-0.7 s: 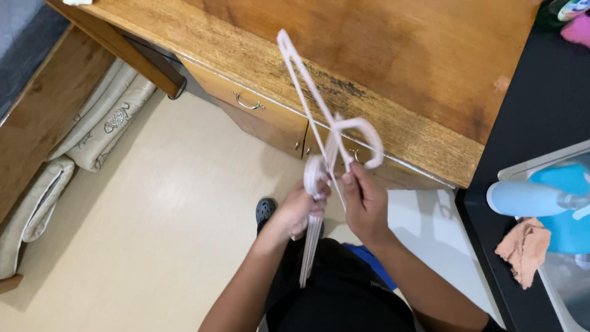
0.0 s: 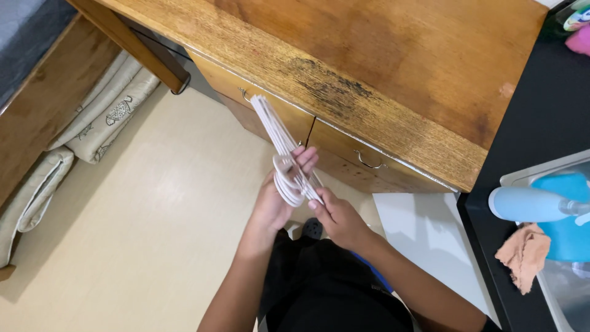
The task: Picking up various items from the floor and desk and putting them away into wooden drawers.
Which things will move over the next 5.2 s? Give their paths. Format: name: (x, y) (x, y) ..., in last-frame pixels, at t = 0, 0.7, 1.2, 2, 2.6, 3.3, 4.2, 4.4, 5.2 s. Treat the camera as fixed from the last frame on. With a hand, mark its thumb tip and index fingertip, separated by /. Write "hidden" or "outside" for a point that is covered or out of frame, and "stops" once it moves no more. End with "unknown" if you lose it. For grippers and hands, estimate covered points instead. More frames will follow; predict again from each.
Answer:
bunch of pale pink hangers: (287, 159) (278, 185) (288, 192) (327, 180) (271, 177) (240, 132) (220, 107) (233, 116) (231, 106)
wooden drawer with white interior: (249, 98) (249, 98) (249, 98) (249, 98) (242, 113) (202, 112) stops
left hand: (288, 160)/(303, 146) (226, 136)/(236, 131) (237, 139)/(244, 148) (263, 133)/(256, 109) (248, 154)/(248, 149) (217, 150)/(221, 165) (208, 113)/(192, 121) (221, 131)/(210, 123) (199, 101)/(193, 97)
right hand: (314, 205)/(313, 190) (325, 238)/(335, 248) (336, 239)/(335, 245) (352, 227)/(360, 243) (295, 213)/(301, 233) (260, 152)/(266, 168) (232, 91)/(209, 104) (238, 124)/(234, 122) (225, 124)/(230, 117)

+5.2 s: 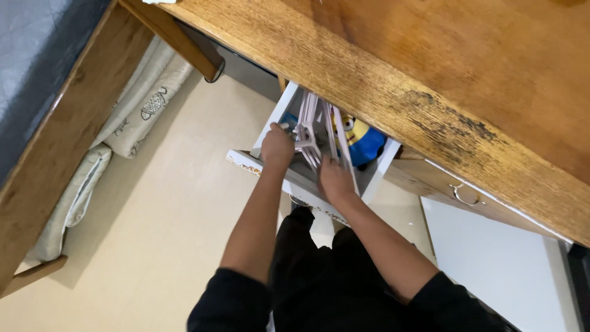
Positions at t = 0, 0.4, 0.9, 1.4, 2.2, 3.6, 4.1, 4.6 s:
bunch of pale pink hangers: (319, 138) (320, 147) (340, 168) (341, 164) (316, 136) (329, 146) hidden hidden
wooden drawer with white interior: (312, 161) (312, 161) (312, 161) (312, 161) (312, 161) (322, 159) (347, 127) (311, 99)
left hand: (286, 134)/(277, 128) (283, 148)/(279, 146) (318, 159)/(304, 153) (316, 154)/(315, 149) (319, 133)/(328, 116) (309, 198)/(315, 171) (353, 137)/(316, 115) (187, 33)/(159, 24)
right hand: (321, 166)/(325, 157) (329, 165)/(348, 157) (362, 184)/(365, 180) (364, 177)/(367, 171) (317, 177)/(326, 158) (332, 215)/(333, 192) (355, 181)/(355, 156) (282, 90)/(289, 67)

